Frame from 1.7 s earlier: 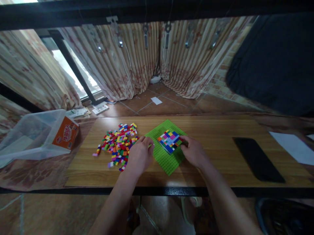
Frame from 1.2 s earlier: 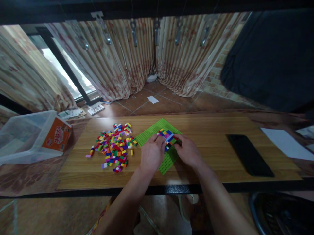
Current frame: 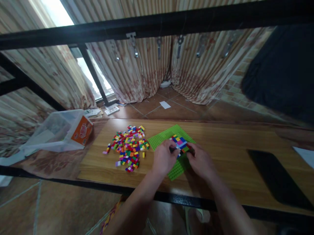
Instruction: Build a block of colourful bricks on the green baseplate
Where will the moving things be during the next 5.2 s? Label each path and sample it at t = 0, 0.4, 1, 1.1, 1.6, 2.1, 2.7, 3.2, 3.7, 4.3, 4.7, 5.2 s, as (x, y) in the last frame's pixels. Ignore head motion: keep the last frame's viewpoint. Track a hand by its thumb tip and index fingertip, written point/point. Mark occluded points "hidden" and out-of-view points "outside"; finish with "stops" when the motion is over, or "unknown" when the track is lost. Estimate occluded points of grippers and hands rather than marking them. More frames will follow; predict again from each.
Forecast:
long red brick: hidden hidden hidden hidden hidden hidden (164, 143) (146, 144) (147, 143) (171, 150) (184, 148) (182, 146)
small lilac brick: hidden hidden hidden hidden (146, 136) (171, 148) (166, 152) (153, 157) (147, 156) hidden hidden hidden
left hand: (176, 151)/(176, 149) (151, 141)/(153, 140) (130, 138)/(133, 135) (129, 140)/(132, 136) (144, 139)/(145, 143) (169, 149)/(169, 148) (168, 147)/(169, 152) (146, 138)/(147, 142) (146, 142)/(149, 138) (171, 154)/(174, 151) (171, 151)/(175, 149) (174, 152)/(177, 144)
right hand: (189, 152)/(185, 144) (189, 152)/(185, 145) (189, 152)/(185, 145) (189, 152)/(186, 145) (192, 148)/(188, 142) (170, 154)/(168, 145) (169, 149)/(166, 152) (151, 155)/(151, 157) (147, 158)/(146, 152) (176, 150)/(173, 148) (190, 148)/(186, 147) (188, 145)/(184, 144)

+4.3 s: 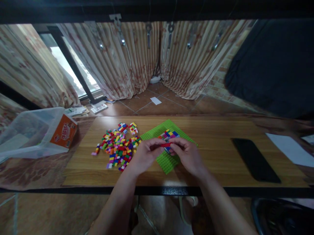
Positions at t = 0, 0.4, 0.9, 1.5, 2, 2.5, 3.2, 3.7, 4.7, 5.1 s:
long red brick: (165, 145) (177, 142) (175, 141) (176, 140) (176, 141) (177, 140) (177, 140) stops
left hand: (166, 149)/(168, 146) (165, 146)/(169, 144) (168, 147)/(170, 139) (171, 145)/(173, 144) (171, 145)/(174, 145) (172, 143)/(174, 144) (174, 145)/(175, 144) (173, 145)/(174, 145) stops
right hand: (170, 144)/(167, 143) (183, 141)/(180, 141) (181, 139)/(177, 139) (179, 139)/(178, 137) (179, 138)/(178, 139) (179, 136)/(179, 138) (180, 136)/(178, 136) (181, 137)/(180, 138) stops

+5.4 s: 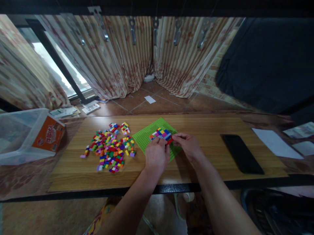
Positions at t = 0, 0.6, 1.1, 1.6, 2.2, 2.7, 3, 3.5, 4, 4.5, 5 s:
left hand: (166, 146)/(166, 146) (166, 145)/(166, 147) (165, 146)/(165, 145) (166, 146)/(166, 146) (166, 145)/(166, 145) (166, 144)/(167, 143) (167, 144)/(166, 144) (167, 145)/(166, 146) (166, 146)/(166, 147) (159, 142)/(159, 134) (155, 141)/(154, 135)

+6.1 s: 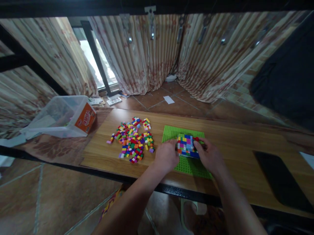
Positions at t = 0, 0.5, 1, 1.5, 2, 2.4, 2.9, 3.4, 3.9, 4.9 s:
small purple brick: hidden hidden hidden (179, 142) (177, 141) (164, 137) (151, 132) (156, 135) (171, 140) (193, 138)
small yellow brick: hidden hidden hidden (182, 142) (180, 142) (171, 142) (153, 147) hidden hidden hidden
left hand: (174, 152)/(179, 148) (154, 150)/(150, 148) (157, 143)/(159, 141) (179, 145)/(180, 137) (177, 145)/(180, 140) (164, 138)/(165, 127) (152, 135)/(153, 126) (157, 136)/(159, 130) (169, 142)/(171, 135) (177, 152)/(179, 148)
right hand: (195, 141)/(195, 139) (195, 140)/(194, 140) (208, 135)/(201, 137) (181, 145)/(178, 141) (180, 145)/(176, 144) (171, 143)/(169, 141) (155, 150)/(149, 146) (162, 144)/(158, 141) (172, 142)/(168, 139) (194, 138)/(191, 137)

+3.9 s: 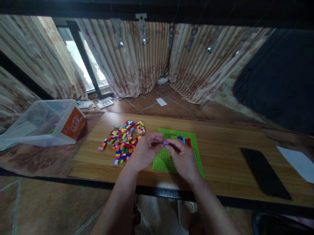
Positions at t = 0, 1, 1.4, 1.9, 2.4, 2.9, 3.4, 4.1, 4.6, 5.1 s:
small purple brick: (165, 143) (186, 140) (186, 139) (186, 140) (186, 140) (187, 140) (187, 140) hidden hidden hidden
small orange brick: hidden hidden hidden hidden hidden hidden hidden (169, 146) (179, 147) (189, 143)
left hand: (164, 145)/(166, 138) (172, 154)/(173, 151) (171, 155)/(173, 152) (171, 156)/(172, 155) unknown
right hand: (167, 145)/(163, 143) (187, 139)/(185, 139) (187, 140)/(184, 139) (187, 140)/(185, 139) (186, 140)/(184, 139) (189, 137)/(186, 138) (189, 136)/(186, 138) (170, 149)/(167, 145) (180, 150)/(177, 146) (189, 144)/(188, 144)

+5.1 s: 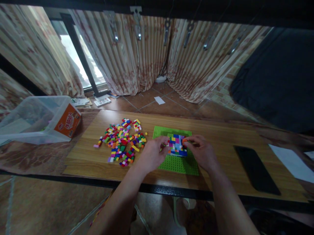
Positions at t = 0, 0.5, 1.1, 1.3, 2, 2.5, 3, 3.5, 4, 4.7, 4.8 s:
small light blue brick: hidden hidden hidden hidden hidden hidden (162, 142) (173, 146) (185, 144) stops
small pink brick: hidden hidden hidden hidden hidden hidden hidden (177, 141) (177, 140) (169, 143) (169, 143)
left hand: (168, 148)/(172, 143) (167, 148)/(170, 147) (167, 149)/(170, 145) (167, 149)/(170, 145) (143, 134)/(145, 132) (128, 127)/(127, 127) (160, 143)/(163, 144) (172, 148)/(176, 147) (174, 147)/(178, 143) (171, 145)/(174, 144) (170, 145)/(173, 145)
right hand: (185, 142)/(184, 142) (184, 140)/(182, 139) (183, 137)/(182, 135) (182, 137)/(181, 136) (183, 138)/(181, 137) (183, 137)/(181, 137) (195, 133)/(189, 134) (178, 145)/(177, 142) (185, 147)/(184, 144) stops

